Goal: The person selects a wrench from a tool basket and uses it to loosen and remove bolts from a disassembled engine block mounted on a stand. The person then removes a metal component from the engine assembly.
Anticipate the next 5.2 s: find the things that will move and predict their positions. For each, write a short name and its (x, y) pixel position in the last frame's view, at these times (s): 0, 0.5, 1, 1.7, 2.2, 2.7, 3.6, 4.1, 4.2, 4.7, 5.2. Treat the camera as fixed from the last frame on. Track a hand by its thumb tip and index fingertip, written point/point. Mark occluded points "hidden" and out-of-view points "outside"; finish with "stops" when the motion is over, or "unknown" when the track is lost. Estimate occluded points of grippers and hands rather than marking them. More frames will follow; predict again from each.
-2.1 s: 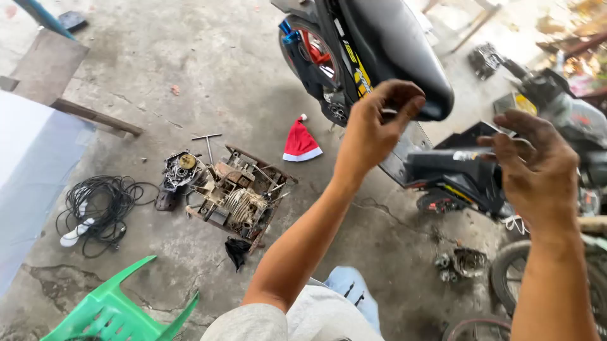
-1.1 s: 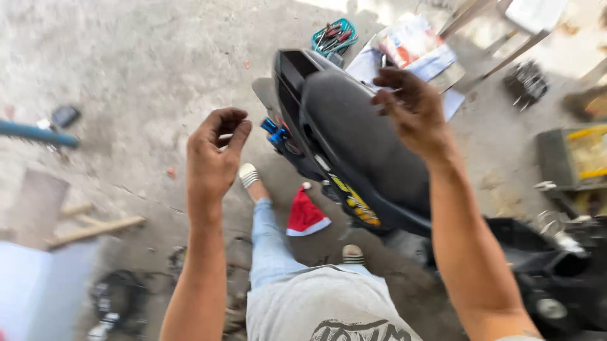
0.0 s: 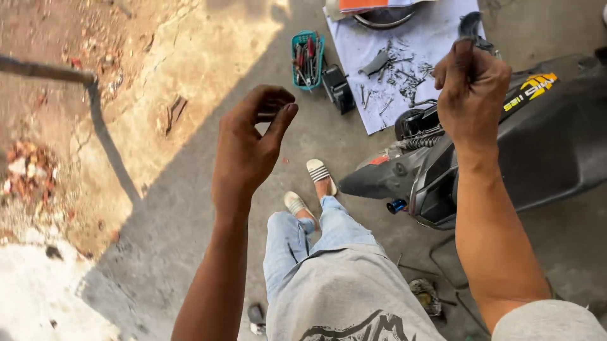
left hand: (293, 110)/(290, 103) outside outside outside outside outside (320, 39)/(321, 36) (322, 58)/(324, 56) (324, 58)/(325, 56) (316, 53)/(316, 55) (302, 47)/(314, 58)
right hand: (458, 43)/(441, 88) (499, 13)/(470, 30) (541, 3)/(509, 23) outside outside (361, 53)/(357, 37) (304, 75)/(302, 76) unknown

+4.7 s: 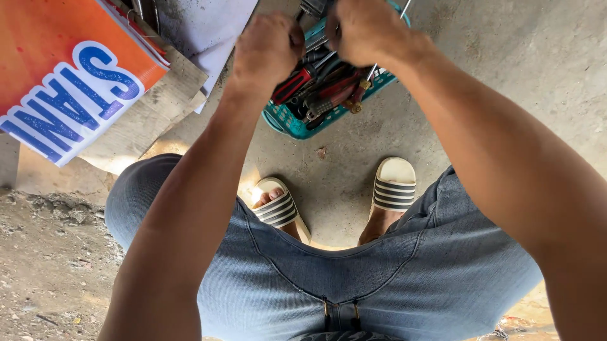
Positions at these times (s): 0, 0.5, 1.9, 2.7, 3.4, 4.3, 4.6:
left hand: (290, 44)/(292, 41) (293, 91)/(296, 49) (332, 29)/(329, 29) outside outside outside outside
right hand: (342, 41)/(334, 46) (335, 110)/(331, 84) (353, 43)/(355, 41) outside outside outside unknown

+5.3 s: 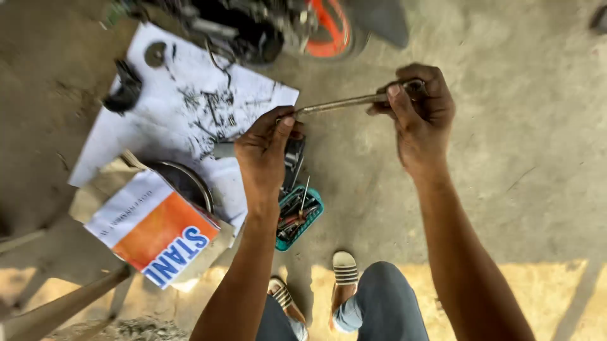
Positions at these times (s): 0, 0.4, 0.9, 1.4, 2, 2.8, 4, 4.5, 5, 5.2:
silver offset ring wrench: (353, 100) outside hidden hidden hidden hidden outside outside outside outside
left hand: (289, 122)/(291, 110) outside outside unknown
right hand: (393, 90)/(401, 75) outside unknown

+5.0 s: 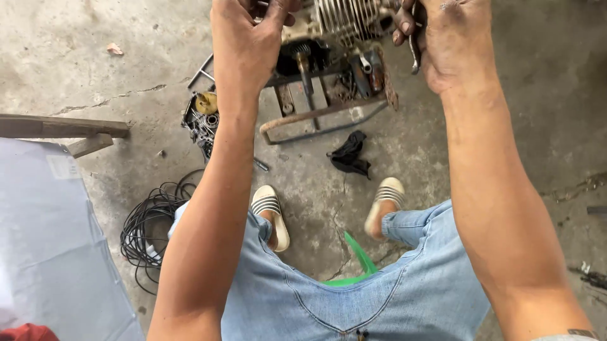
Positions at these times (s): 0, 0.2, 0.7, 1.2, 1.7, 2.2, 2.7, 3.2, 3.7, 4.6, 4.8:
silver offset ring wrench: (414, 33) (408, 52) (394, 18) (381, 23) (371, 62) (353, 60) (347, 82) (376, 81) (383, 76) (388, 72) (393, 66)
left hand: outside (297, 25)/(301, 11) (306, 18)/(308, 19) (301, 9)/(308, 25) (357, 43)/(354, 33) (341, 41)/(337, 35) (341, 51)/(338, 45) (372, 76)/(368, 69) (372, 64)/(371, 66) (371, 62)/(371, 69) (371, 59)/(370, 65)
right hand: outside (410, 17)/(397, 24) (394, 30)/(383, 37) (384, 36)/(374, 40) (372, 80)/(375, 70) (359, 76)/(356, 68) (350, 100)/(346, 98) (377, 100)/(373, 92) (387, 90)/(384, 87) (394, 79)/(397, 78) (402, 74)/(403, 73)

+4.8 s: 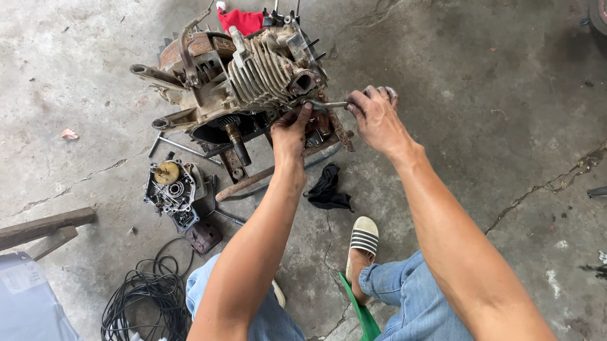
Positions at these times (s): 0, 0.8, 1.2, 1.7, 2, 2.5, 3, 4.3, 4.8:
silver offset ring wrench: (337, 104) (328, 94) outside outside outside outside outside (366, 36) (348, 40)
left hand: (309, 105)/(311, 109) (294, 93)/(295, 80) outside outside outside outside outside (358, 11)/(349, 1) (333, 22)/(317, 19)
right hand: (349, 109)/(351, 107) (342, 101)/(344, 91) (319, 1)/outside outside outside outside outside (367, 56)/(362, 40) (364, 56)/(357, 40)

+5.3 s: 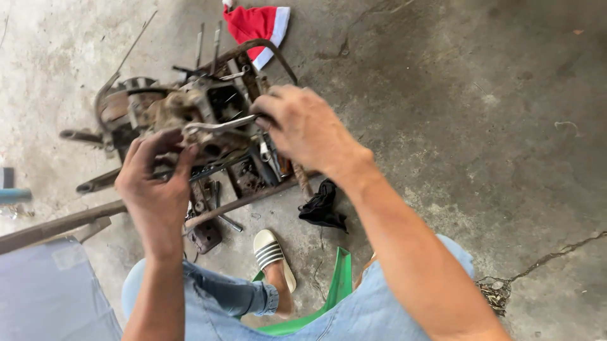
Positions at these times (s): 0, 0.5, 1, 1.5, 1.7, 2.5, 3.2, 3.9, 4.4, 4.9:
silver offset ring wrench: (237, 122) (256, 143) (281, 147) (287, 145) (285, 143) (270, 154) (275, 151) (277, 158) (273, 159) (271, 164)
left hand: (195, 148)/(180, 130) (234, 175)/(229, 166) (232, 168)/(239, 157) (266, 143)/(260, 138) (264, 141)/(262, 132) (280, 122)/(277, 108) (256, 150)/(256, 126) (246, 174)/(247, 163) (237, 164)/(244, 164) (240, 162)/(241, 173)
right hand: (260, 120)/(259, 110) (272, 144)/(277, 137) (293, 150)/(294, 144) (299, 151)/(298, 145) (296, 147)/(294, 136) (279, 151)/(286, 154) (282, 148)/(290, 151) (288, 164)/(292, 159) (285, 161)/(288, 159) (286, 169)/(289, 165)

